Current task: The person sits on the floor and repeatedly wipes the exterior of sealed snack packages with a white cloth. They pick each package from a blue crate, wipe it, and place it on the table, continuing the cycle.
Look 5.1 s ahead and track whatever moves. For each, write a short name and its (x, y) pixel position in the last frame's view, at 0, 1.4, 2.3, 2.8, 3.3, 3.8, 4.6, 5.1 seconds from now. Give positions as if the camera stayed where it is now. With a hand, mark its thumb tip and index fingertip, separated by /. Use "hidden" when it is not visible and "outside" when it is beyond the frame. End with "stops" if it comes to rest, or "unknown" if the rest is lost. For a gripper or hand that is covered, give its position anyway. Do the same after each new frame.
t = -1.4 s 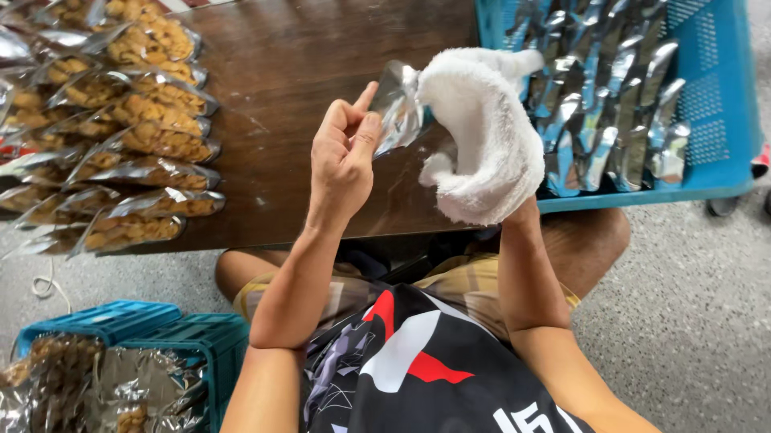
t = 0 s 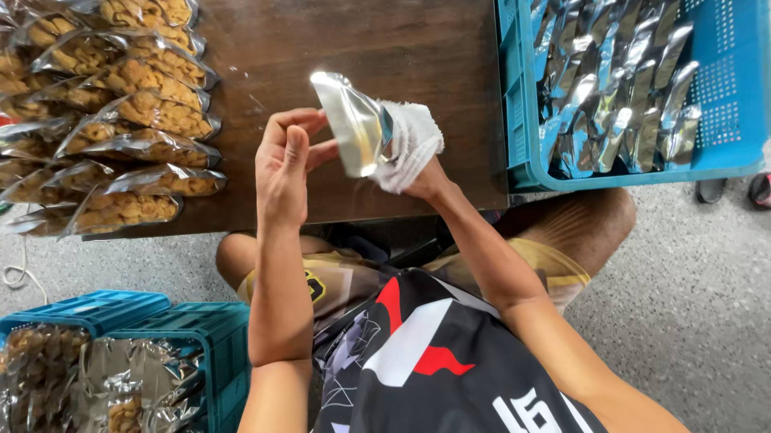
white cloth: (407, 144) (405, 152) (404, 160) (407, 151) (396, 149) (370, 149) (576, 120) (748, 147)
foil snack pouch: (355, 124) (359, 147) (336, 157) (336, 168) (306, 175) (165, 213) (157, 220) (157, 220)
left hand: (315, 141)/(316, 126) (366, 130)/(345, 132) (385, 145)/(379, 151) (379, 144)/(379, 148) (329, 151)/(327, 149) (139, 233)/(145, 219) (261, 192)/(257, 189) (536, 96)/(555, 103)
right hand: (375, 177)/(372, 141) (399, 160)/(387, 141) (400, 166)/(391, 155) (407, 158)/(406, 155) (387, 171)/(382, 164) (395, 135)/(376, 118) (597, 78)/(593, 41) outside

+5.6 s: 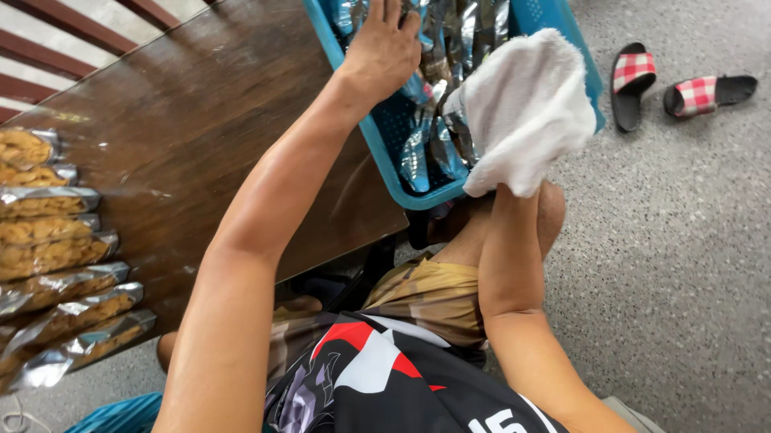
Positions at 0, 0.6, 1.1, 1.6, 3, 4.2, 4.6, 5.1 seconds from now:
white cloth: (525, 111) (310, 160) (287, 204) (313, 199) (305, 198) (298, 198) (297, 198) (260, 199)
foil snack pouch: (410, 75) (120, 287) (122, 294) (153, 297) (186, 264) (155, 296) (148, 297) (148, 233)
left hand: (395, 56)/(397, 45) (232, 214)/(234, 211) (197, 244)/(204, 239) (178, 279)/(180, 242) (244, 203)/(250, 202) (258, 206)/(256, 206) (254, 211)/(251, 207) (238, 197)/(212, 190)
right hand: (509, 64)/(524, 34) (253, 190)/(259, 153) (233, 238)/(232, 202) (279, 238)/(281, 207) (305, 216)/(286, 205) (289, 209)/(283, 208) (290, 206)/(278, 206) (271, 207)/(253, 195)

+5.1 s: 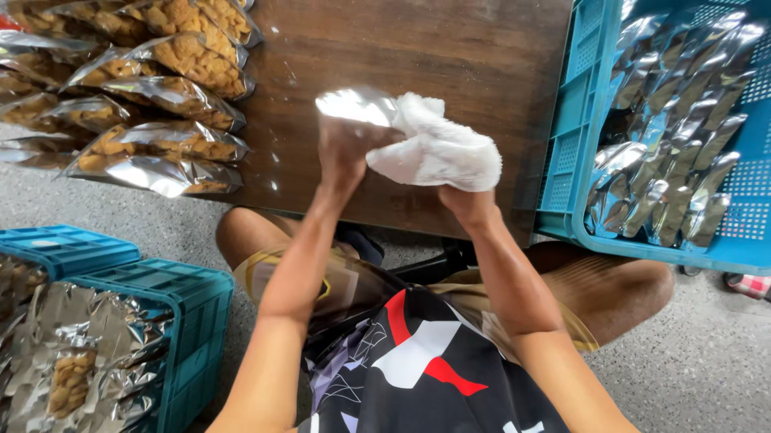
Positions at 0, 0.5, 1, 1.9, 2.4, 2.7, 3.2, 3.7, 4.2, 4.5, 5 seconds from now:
white cloth: (438, 149) (623, 164) (712, 218) (551, 120) (484, 165) (473, 165) (443, 204) (443, 150) (461, 163) (464, 166) (457, 168)
foil snack pouch: (355, 120) outside outside stops
foil snack pouch: hidden hidden (646, 84) (742, 148) (504, 164) (489, 162) (432, 193) (421, 178) (431, 164) (435, 179) (417, 177)
left hand: (378, 131)/(366, 111) outside (600, 96)/(609, 96) (507, 153)/(503, 159) (426, 176)/(413, 194) (429, 184)/(424, 195) (422, 186)/(417, 143) (419, 184)/(401, 152) (421, 143)/(410, 145) (419, 146)/(419, 146) (429, 150)/(427, 154)
right hand: (440, 162)/(437, 142) (592, 142)/(609, 109) (712, 180)/(743, 170) (495, 127)/(511, 100) (438, 150)/(450, 122) (420, 163)/(435, 133) (417, 214)/(417, 210) (420, 168)/(419, 146) (449, 174)/(447, 154) (446, 183)/(448, 157) (442, 180)/(438, 159)

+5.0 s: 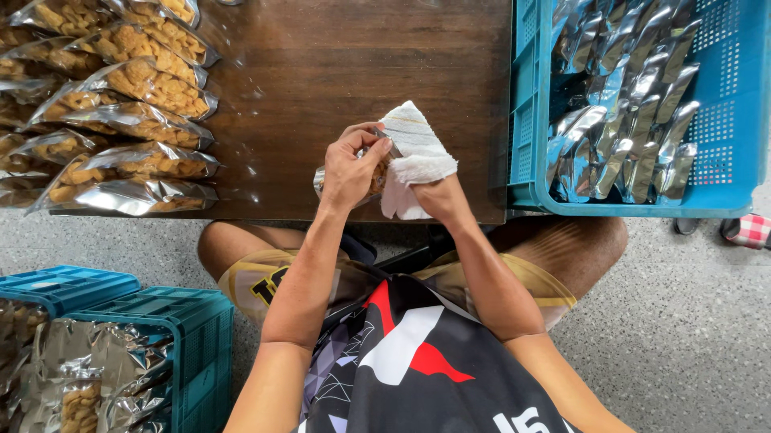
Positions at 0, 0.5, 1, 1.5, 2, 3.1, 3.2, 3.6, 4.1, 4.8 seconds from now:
white cloth: (416, 156) (414, 141) (413, 150) (398, 118) (576, 160) (654, 147) (590, 127) (442, 116) (428, 144) (413, 118)
foil snack pouch: (361, 171) (352, 168) (343, 175) (272, 74) outside outside stops
foil snack pouch: hidden hidden hidden hidden hidden (591, 88) (580, 64) (397, 109) (367, 140) (356, 164)
left hand: (386, 143)/(385, 147) (394, 148)/(392, 146) (386, 149)/(383, 141) (317, 92)/(260, 67) outside (567, 92)/(541, 92) (560, 101)/(544, 104) (404, 111)/(400, 119) (323, 158)/(332, 91) (385, 173)/(357, 138)
right hand: (403, 170)/(396, 150) (415, 154)/(408, 148) (414, 158)/(400, 151) (413, 135)/(417, 115) (533, 125)/(548, 101) (588, 131)/(622, 99) (511, 124)/(544, 87) (375, 141)/(390, 101) (379, 180)/(384, 135) (385, 159)/(384, 136)

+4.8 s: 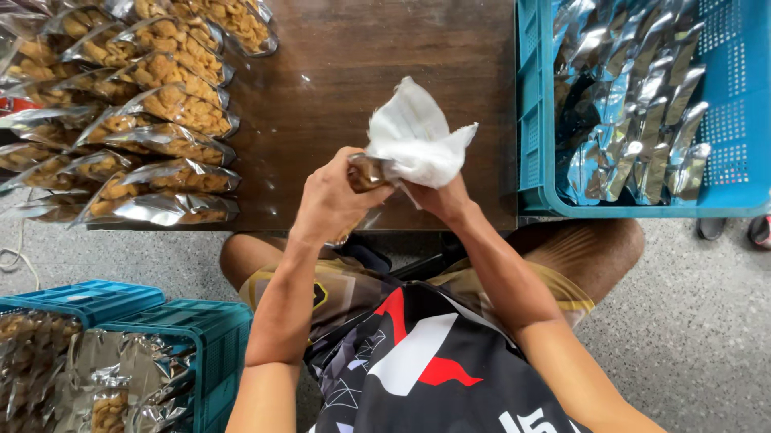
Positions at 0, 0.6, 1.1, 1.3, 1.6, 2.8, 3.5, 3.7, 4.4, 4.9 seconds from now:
white cloth: (417, 138) (427, 166) (421, 167) (417, 167) (419, 168) (402, 161) (414, 137) (568, 165) (644, 149) (682, 160)
foil snack pouch: (365, 180) (375, 165) (376, 173) (371, 173) (371, 171) (338, 177) (245, 73) (262, 57) (251, 69) (251, 69)
foil snack pouch: hidden hidden hidden hidden hidden hidden hidden hidden (550, 96) (578, 72)
left hand: (391, 188)/(366, 157) (394, 163)/(376, 134) (380, 142)/(377, 143) (380, 142)/(379, 149) (390, 144)/(386, 149) (378, 168)/(363, 155) (285, 77)/(240, 77) (290, 74)/(259, 82) (552, 82)/(548, 85) (572, 51)/(572, 41)
right hand: (392, 176)/(391, 154) (422, 169)/(414, 162) (414, 176)/(407, 164) (405, 177)/(400, 164) (409, 173)/(406, 165) (401, 159)/(400, 152) (477, 130)/(464, 104) (639, 152)/(599, 104) (687, 125)/(663, 96) (704, 131)/(682, 107)

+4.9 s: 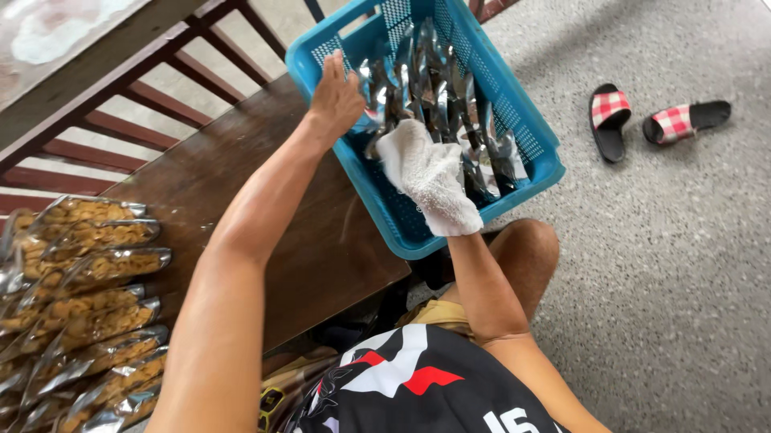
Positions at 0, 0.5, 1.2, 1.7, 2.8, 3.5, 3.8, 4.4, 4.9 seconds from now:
white cloth: (429, 178) (292, 169) (260, 250) (295, 319) (292, 252) (278, 268) (289, 251) (294, 241) (248, 257)
foil snack pouch: (367, 114) (259, 203) (214, 253) (232, 291) (252, 264) (244, 302) (247, 296) (235, 290) (215, 282)
left hand: (348, 105)/(346, 96) (259, 212)/(263, 214) (225, 273)/(227, 287) (218, 297)/(209, 255) (234, 262)/(239, 264) (234, 255)/(242, 262) (242, 259)/(248, 258) (238, 259)/(238, 258) (242, 286)/(194, 286)
right hand: (418, 156)/(407, 135) (273, 213)/(274, 182) (231, 275)/(228, 255) (267, 316)/(262, 306) (277, 253)/(274, 245) (259, 266)/(261, 261) (269, 244)/(270, 239) (279, 253)/(282, 242) (228, 267)/(232, 258)

